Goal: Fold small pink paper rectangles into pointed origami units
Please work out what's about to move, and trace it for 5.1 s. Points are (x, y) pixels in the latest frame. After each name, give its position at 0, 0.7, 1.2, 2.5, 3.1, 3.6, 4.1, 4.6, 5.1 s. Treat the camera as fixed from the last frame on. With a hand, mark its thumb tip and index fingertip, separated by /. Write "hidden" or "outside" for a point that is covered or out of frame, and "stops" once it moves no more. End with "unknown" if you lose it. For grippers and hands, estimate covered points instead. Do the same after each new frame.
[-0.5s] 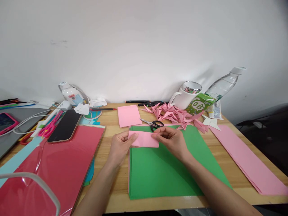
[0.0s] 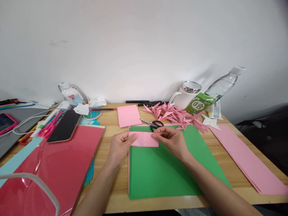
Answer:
small creased pink origami paper: (144, 139) (143, 139) (147, 146) (145, 149) (148, 149) (147, 149) (144, 143) (146, 149) (144, 147)
left hand: (139, 136)/(141, 134) (139, 136)/(140, 134) (142, 142)/(139, 147) (145, 153)/(144, 154) (142, 156)/(141, 149) (138, 157)/(139, 144) (140, 155)/(140, 158) (151, 167)/(150, 164) (139, 167)/(143, 157)
right hand: (153, 136)/(154, 135) (153, 136)/(155, 133) (153, 141)/(155, 140) (150, 152)/(150, 158) (161, 151)/(163, 157) (160, 147)/(157, 143) (157, 142)/(155, 145) (149, 164)/(148, 166) (150, 156)/(153, 160)

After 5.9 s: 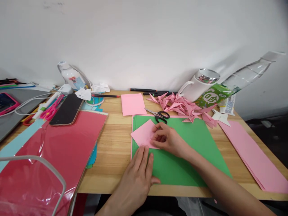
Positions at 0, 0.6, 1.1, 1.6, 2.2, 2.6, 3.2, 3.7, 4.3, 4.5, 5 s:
small creased pink origami paper: (146, 135) (146, 135) (146, 135) (146, 134) (146, 135) (147, 135) (150, 131) (150, 129) stops
left hand: (160, 180)/(153, 156) (157, 173)/(152, 155) (155, 170)/(152, 154) (162, 176)/(152, 150) (164, 178)/(157, 153) (170, 183)/(163, 154) (144, 145)/(145, 140) (146, 149)/(147, 137) (140, 142)/(147, 138) (141, 140)/(145, 134) (145, 142)/(147, 133)
right hand: (152, 142)/(155, 144) (152, 141)/(153, 141) (151, 142)/(151, 141) (151, 142)/(153, 138) (154, 144)/(154, 147) (157, 138)/(152, 138) (156, 138)/(151, 138) (152, 149)/(150, 145) (152, 139)/(153, 140) (151, 138)/(153, 140) (150, 135)/(153, 138)

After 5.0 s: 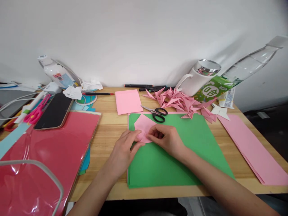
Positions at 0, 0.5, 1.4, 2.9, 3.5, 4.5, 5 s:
small creased pink origami paper: (144, 128) (144, 128) (144, 128) (147, 129) (147, 130) (146, 137) (144, 135)
left hand: (142, 143)/(143, 133) (141, 142)/(144, 131) (144, 146)/(149, 141) (149, 154)/(148, 140) (144, 153)/(144, 142) (141, 146)/(143, 139) (141, 146)/(144, 142)
right hand: (147, 135)/(151, 138) (147, 134)/(145, 132) (148, 135)/(146, 131) (160, 141)/(165, 144) (165, 128)/(156, 131) (153, 152)/(153, 152) (148, 139)/(152, 141)

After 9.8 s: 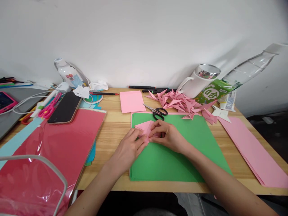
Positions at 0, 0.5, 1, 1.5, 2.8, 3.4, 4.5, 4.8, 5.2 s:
left hand: (148, 144)/(150, 140) (148, 142)/(150, 140) (142, 140)/(149, 137) (146, 142)/(150, 140) (146, 143)/(150, 143) (140, 139)/(143, 136) (141, 141)/(146, 136) (142, 142)/(147, 138) (141, 142)/(147, 138)
right hand: (149, 140)/(149, 139) (150, 139)/(149, 138) (150, 139)/(149, 139) (150, 138)/(150, 139) (160, 134)/(161, 136) (162, 140)/(153, 141) (150, 151)/(149, 154) (150, 143)/(149, 145) (151, 138)/(151, 140)

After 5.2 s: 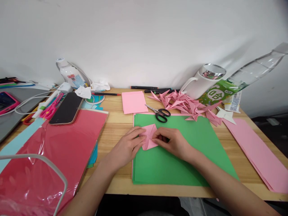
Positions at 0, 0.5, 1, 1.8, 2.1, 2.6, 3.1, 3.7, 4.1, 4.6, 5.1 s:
left hand: (144, 144)/(150, 140) (146, 145)/(150, 144) (149, 150)/(151, 138) (147, 146)/(151, 142) (148, 148)/(150, 144) (146, 142)/(152, 139) (149, 149)/(150, 144) (149, 149)/(151, 146) (149, 148)/(152, 144) (147, 144)/(154, 139) (150, 147)/(153, 134)

